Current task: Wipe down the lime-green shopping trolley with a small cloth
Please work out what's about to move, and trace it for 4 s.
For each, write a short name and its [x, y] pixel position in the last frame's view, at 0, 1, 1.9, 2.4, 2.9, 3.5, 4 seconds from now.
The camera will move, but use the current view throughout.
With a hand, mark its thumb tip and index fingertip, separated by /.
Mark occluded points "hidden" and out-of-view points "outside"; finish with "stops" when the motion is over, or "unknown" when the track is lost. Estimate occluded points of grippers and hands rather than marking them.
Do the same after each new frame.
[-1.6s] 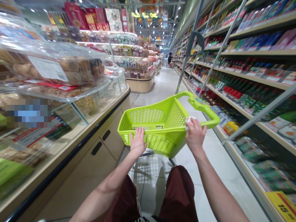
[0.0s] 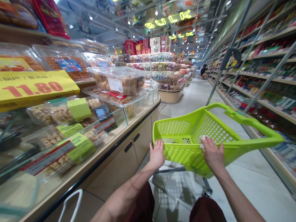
lime-green shopping trolley: [200, 142] [198, 140] [200, 136] [199, 135] stops
small white cloth: [203, 142] [191, 142] [198, 142] [182, 145] [177, 157] [176, 158] [186, 146]
left hand: [164, 155]/[163, 142] [163, 159]/[162, 145] [169, 164]/[170, 149] [171, 162]/[173, 147] [167, 159]/[170, 145] [164, 160]/[169, 146] [164, 158]/[169, 145]
right hand: [206, 148]/[201, 140] [192, 151]/[187, 141] [201, 148]/[197, 138] [184, 156]/[180, 146] [182, 168]/[176, 159] [179, 168]/[173, 159] [187, 159]/[182, 148]

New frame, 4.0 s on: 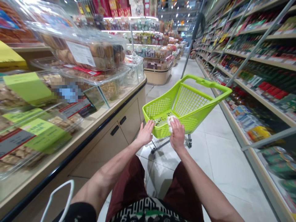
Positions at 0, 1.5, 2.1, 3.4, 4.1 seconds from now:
lime-green shopping trolley: [181, 111] [178, 110] [179, 117] [184, 133] [176, 131]
small white cloth: [171, 122] [178, 127] [181, 130] [191, 145] [174, 142]
left hand: [150, 135]/[155, 123] [158, 134]/[161, 123] [156, 148]/[159, 132] [164, 154]/[167, 137] [160, 158]/[164, 139]
right hand: [171, 134]/[167, 124] [182, 136]/[177, 127] [184, 137]/[179, 128] [194, 153]/[189, 143] [179, 151]/[175, 140]

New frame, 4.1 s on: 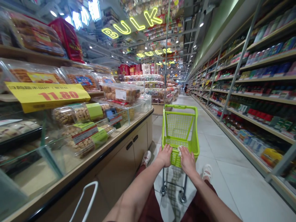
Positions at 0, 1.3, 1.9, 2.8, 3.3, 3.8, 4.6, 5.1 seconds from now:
small white cloth: [180, 150] [174, 143] [168, 143] [163, 138] [179, 151] [186, 154] [173, 149] [190, 153]
left hand: [170, 164]/[172, 148] [173, 148]/[172, 141] [170, 149]/[172, 144] [160, 145]/[161, 134] [178, 157]/[181, 151] [185, 160]/[189, 154] [172, 153]/[175, 148] [191, 161]/[194, 156]
right hand: [185, 157]/[181, 148] [176, 147]/[177, 141] [175, 149]/[176, 146] [181, 149]/[181, 147] [191, 152]/[189, 148] [191, 156]/[193, 149] [197, 155]/[199, 149] [199, 155]/[199, 150]

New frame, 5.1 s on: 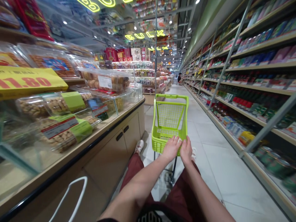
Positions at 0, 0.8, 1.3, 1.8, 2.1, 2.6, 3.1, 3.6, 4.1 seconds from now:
small white cloth: [179, 139] [164, 137] [175, 140] [160, 136] [158, 134] [166, 137] [160, 134] [164, 136] [162, 140]
left hand: [178, 147]/[181, 142] [162, 141]/[165, 137] [174, 146]/[176, 141] [160, 140]/[162, 135] [157, 139]/[160, 134] [163, 143]/[168, 138] [158, 140]/[161, 134] [161, 142]/[164, 135] [161, 148]/[160, 135]
right hand: [186, 141]/[187, 136] [184, 142]/[184, 137] [179, 142]/[180, 138] [176, 142]/[178, 137] [177, 143]/[178, 138] [176, 142]/[177, 137] [176, 142]/[177, 137] [170, 145]/[171, 138] [161, 142]/[165, 137]

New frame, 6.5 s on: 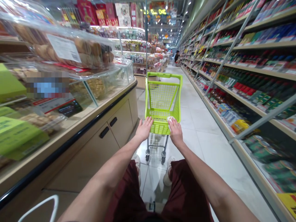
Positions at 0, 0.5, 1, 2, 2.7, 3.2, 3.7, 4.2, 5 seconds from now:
small white cloth: [170, 119] [168, 117] [152, 119] [160, 134] [169, 130] [174, 131] [173, 131] [165, 132] [149, 124]
left hand: [146, 129]/[153, 120] [143, 127]/[151, 119] [139, 137]/[138, 124] [153, 144]/[156, 132] [159, 143]/[162, 131] [164, 141]/[168, 131] [163, 140]/[169, 130] [156, 140]/[160, 131] [141, 137]/[144, 126]
right hand: [171, 128]/[168, 121] [169, 126]/[166, 120] [155, 128]/[151, 122] [162, 142]/[157, 137] [170, 138]/[166, 131] [174, 138]/[172, 131] [174, 137]/[172, 131] [166, 140]/[162, 134] [151, 133]/[146, 127]

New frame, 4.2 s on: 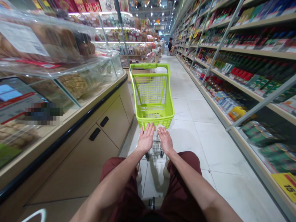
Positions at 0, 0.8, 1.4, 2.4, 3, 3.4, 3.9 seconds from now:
lime-green shopping trolley: [152, 97] [152, 97] [152, 97] [157, 101] [163, 101] [165, 100] [159, 102]
small white cloth: [160, 128] [141, 121] [138, 122] [176, 112] [178, 114] [185, 112] [189, 109]
left hand: [150, 137]/[154, 127] [135, 136]/[137, 124] [134, 134]/[134, 121] [151, 130]/[152, 119] [163, 125]/[166, 115] [166, 122]/[168, 111] [162, 118]/[165, 107]
right hand: [161, 137]/[157, 130] [144, 131]/[138, 125] [142, 131]/[136, 126] [178, 118]/[174, 112] [181, 120]/[176, 113] [189, 117]/[184, 111] [194, 115]/[189, 108]

